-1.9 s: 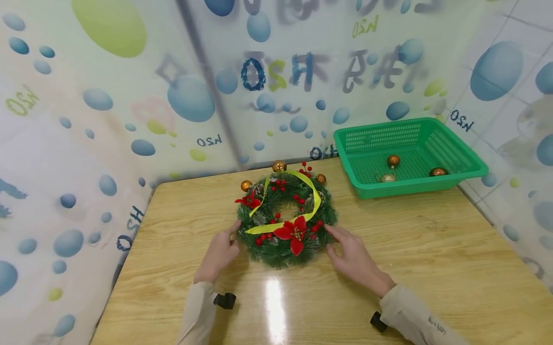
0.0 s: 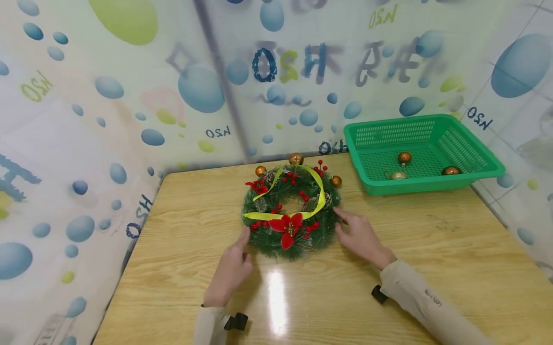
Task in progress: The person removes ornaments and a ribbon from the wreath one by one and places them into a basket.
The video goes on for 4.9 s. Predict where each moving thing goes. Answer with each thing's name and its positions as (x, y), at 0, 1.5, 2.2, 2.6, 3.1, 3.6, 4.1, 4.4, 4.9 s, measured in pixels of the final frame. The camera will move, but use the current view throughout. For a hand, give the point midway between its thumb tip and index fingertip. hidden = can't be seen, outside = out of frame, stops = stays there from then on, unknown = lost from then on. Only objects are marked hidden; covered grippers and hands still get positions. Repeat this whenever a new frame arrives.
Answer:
small orange-gold bauble: (336, 181) (341, 203) (341, 201) (342, 204) (345, 211) (348, 221) stops
large shiny bronze bauble: (296, 160) (307, 167) (307, 168) (308, 168) (316, 171) (326, 175) stops
small orange-gold bauble: (261, 172) (272, 167) (272, 168) (273, 167) (281, 166) (294, 166) stops
left hand: (244, 241) (228, 240) (245, 255) (244, 251) (241, 246) (240, 238) (240, 234) stops
right hand: (330, 216) (333, 224) (327, 210) (328, 214) (328, 222) (329, 232) (329, 236) (344, 224) (343, 225)

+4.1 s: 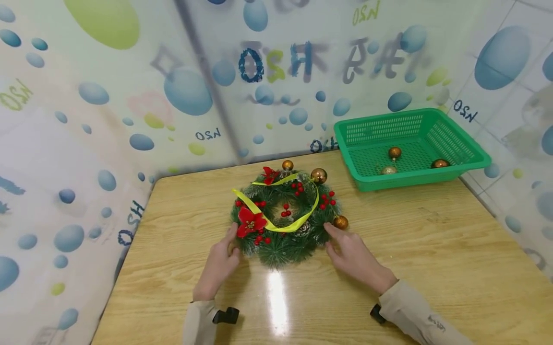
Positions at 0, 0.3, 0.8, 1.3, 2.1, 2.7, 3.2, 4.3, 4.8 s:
small orange-gold bauble: (340, 222) (339, 222) (340, 222) (344, 216) (346, 210) (350, 210) (354, 211) (346, 215) (344, 209)
right hand: (321, 233) (336, 221) (335, 222) (339, 217) (341, 212) (345, 210) (348, 211) (343, 210) (341, 205)

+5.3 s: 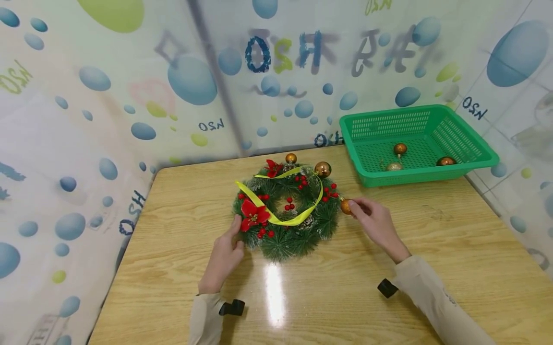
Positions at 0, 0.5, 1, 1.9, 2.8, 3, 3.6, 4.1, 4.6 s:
small orange-gold bauble: (347, 206) (351, 195) (355, 180) (370, 148) (399, 131) (405, 131) (419, 132) (424, 154) (424, 154)
right hand: (344, 202) (348, 190) (354, 175) (371, 144) (396, 127) (402, 127) (412, 131) (414, 135) (411, 136)

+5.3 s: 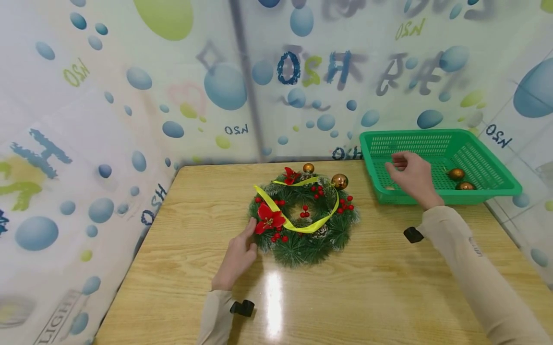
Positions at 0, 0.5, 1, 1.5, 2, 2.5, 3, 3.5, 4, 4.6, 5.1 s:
large shiny bronze bauble: (340, 181) (340, 181) (340, 181) (339, 180) (339, 180) (338, 181) (338, 177) (329, 177) (331, 181) (355, 168) (377, 159)
right hand: (385, 160) (357, 167) (344, 173) (338, 179) (335, 181) (335, 183) (335, 179) (325, 179) (326, 182) (352, 167) (372, 160)

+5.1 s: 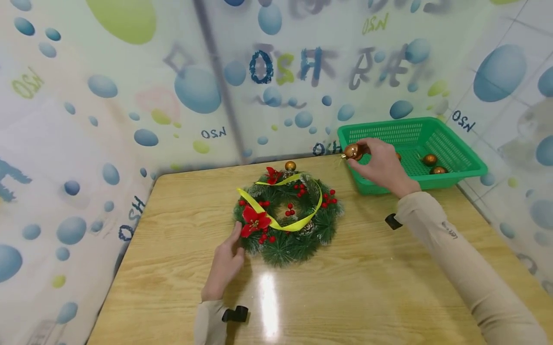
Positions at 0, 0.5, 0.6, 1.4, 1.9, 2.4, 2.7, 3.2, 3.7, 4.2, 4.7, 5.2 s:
large shiny bronze bauble: (353, 152) (368, 146) (374, 144) (394, 148) (396, 160) (384, 165) stops
right hand: (349, 154) (366, 148) (370, 147) (389, 149) (399, 152) (388, 148) (364, 144) (329, 143) (306, 147) (293, 156) (287, 164) (287, 165)

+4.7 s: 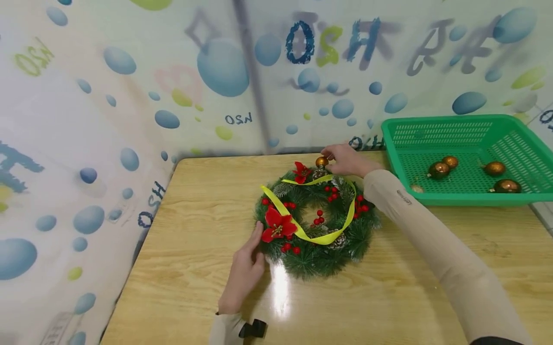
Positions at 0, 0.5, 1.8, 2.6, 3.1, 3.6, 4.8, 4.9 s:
small orange-gold bauble: (321, 162) (321, 162) (328, 162) (328, 169) (328, 166) (347, 162) (396, 151) (400, 151)
right hand: (319, 161) (319, 162) (324, 164) (324, 173) (323, 171) (341, 167) (392, 155) (396, 153)

